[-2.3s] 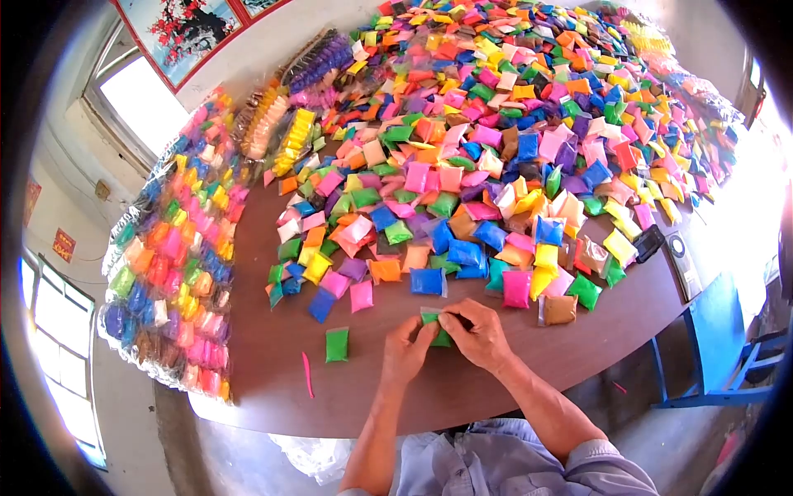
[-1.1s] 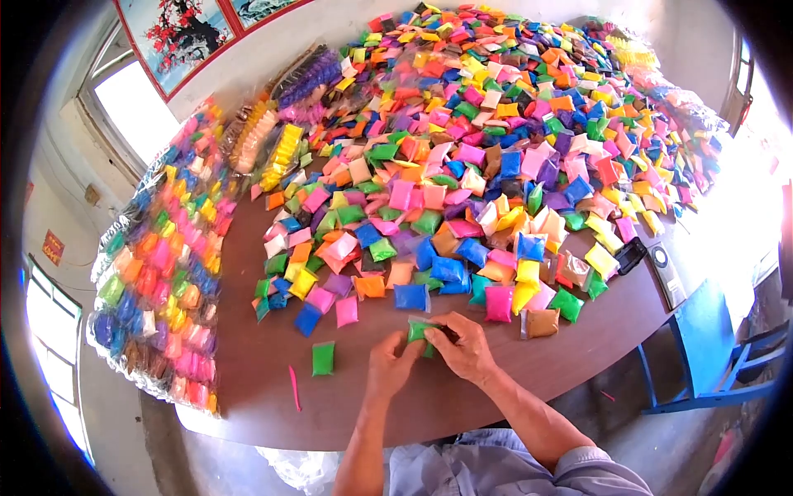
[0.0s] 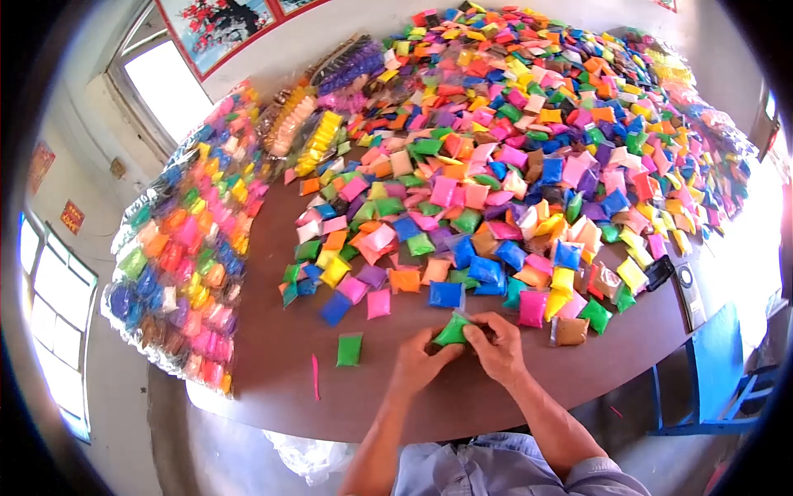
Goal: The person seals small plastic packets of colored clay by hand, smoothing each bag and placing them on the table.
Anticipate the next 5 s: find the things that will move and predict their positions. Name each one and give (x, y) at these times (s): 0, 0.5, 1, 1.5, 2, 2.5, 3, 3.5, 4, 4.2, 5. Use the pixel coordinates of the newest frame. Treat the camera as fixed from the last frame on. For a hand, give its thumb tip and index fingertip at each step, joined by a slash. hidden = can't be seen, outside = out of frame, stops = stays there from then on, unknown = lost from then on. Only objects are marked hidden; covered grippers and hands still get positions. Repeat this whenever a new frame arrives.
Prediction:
green clay packet: (454, 331) (451, 337) (451, 349) (447, 350) (450, 349) (451, 344) (452, 341) (454, 337) (450, 347) stops

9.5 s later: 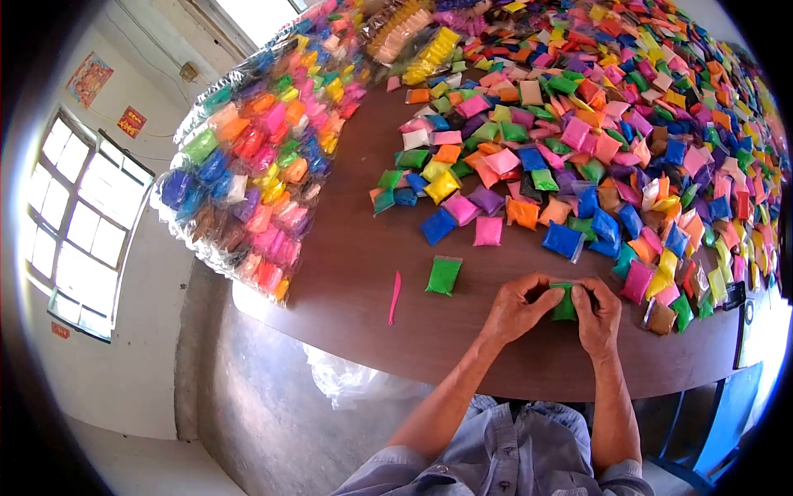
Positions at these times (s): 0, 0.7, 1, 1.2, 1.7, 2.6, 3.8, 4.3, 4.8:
green clay packet: (564, 300) (562, 303) (564, 307) (563, 305) (564, 305) (556, 313) (554, 310) (555, 320) (557, 317)
left hand: (557, 290)/(555, 289) (556, 291)/(556, 287) (557, 294)/(558, 289) (556, 292)/(556, 289) (552, 289)/(552, 287) (542, 294)/(544, 287) (494, 323)/(493, 316) (503, 331)/(501, 321) (551, 349)/(558, 322)
right hand: (578, 289)/(576, 288) (571, 293)/(571, 289) (572, 293)/(572, 290) (569, 295)/(570, 290) (574, 295)/(574, 289) (568, 299)/(571, 288) (547, 344)/(554, 310) (552, 351)/(560, 318) (569, 352)/(571, 331)

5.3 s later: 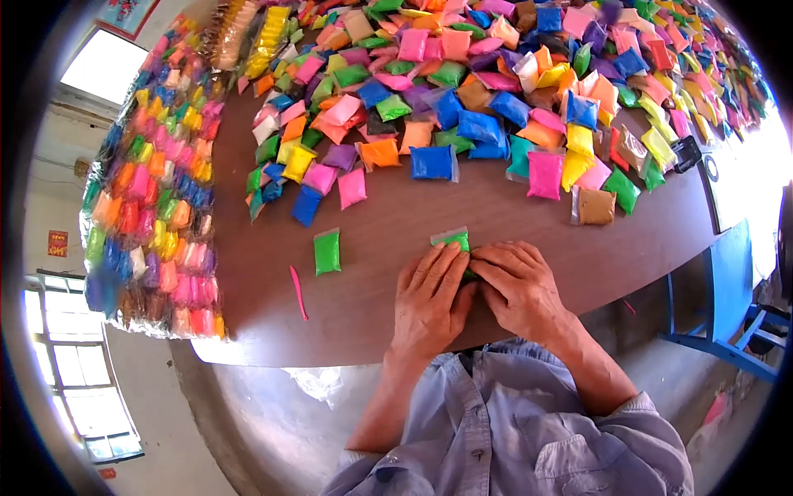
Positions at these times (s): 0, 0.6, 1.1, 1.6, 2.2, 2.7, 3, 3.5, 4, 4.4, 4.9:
green clay packet: (454, 253) (453, 255) (454, 256) (454, 256) (453, 256) (453, 255) (452, 255) (449, 262) (451, 263) (451, 266) (455, 275)
pink plastic sculpting knife: (299, 293) (299, 293) (299, 293) (299, 293) (299, 293) (299, 293) (299, 293) (299, 293) (295, 294) (299, 296) (379, 299)
left hand: (460, 287)/(462, 254) (460, 288)/(456, 255) (466, 291)/(457, 252) (469, 288)/(460, 250) (466, 294)/(460, 260) (469, 285)/(464, 249) (463, 290)/(457, 253) (390, 291)/(370, 270) (292, 297)/(290, 297) (298, 301)/(295, 303) (368, 308)/(365, 305)
right hand: (488, 285)/(478, 263) (497, 273)/(488, 262) (497, 273)/(489, 264) (498, 272)/(490, 262) (497, 273)/(489, 263) (496, 271)/(488, 261) (495, 271)/(487, 261) (481, 290)/(466, 269) (477, 283)/(462, 269) (478, 284)/(464, 271) (481, 295)/(468, 284)

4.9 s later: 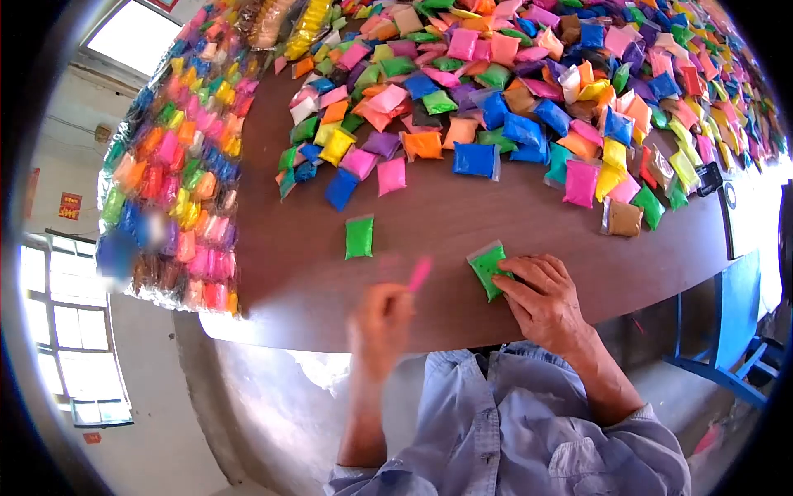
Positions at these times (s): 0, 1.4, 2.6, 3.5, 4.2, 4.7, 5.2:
green clay packet: (491, 270) (492, 272) (511, 266) (512, 267) (510, 270) (505, 272) (473, 264)
pink plastic sculpting knife: (410, 288) (469, 257) (495, 263) (499, 242) (477, 254) (339, 277) (328, 278)
left hand: (400, 295)/(397, 292) (463, 263)/(461, 258) (489, 268)/(486, 263) (495, 243)/(493, 239) (472, 261)/(470, 258) (339, 280)/(337, 278) (323, 280)/(325, 282)
right hand: (512, 293)/(503, 280) (514, 297)/(506, 283) (528, 284)/(532, 262) (524, 287)/(523, 274) (523, 286)/(522, 275) (513, 309)/(509, 272) (482, 289)/(474, 264)

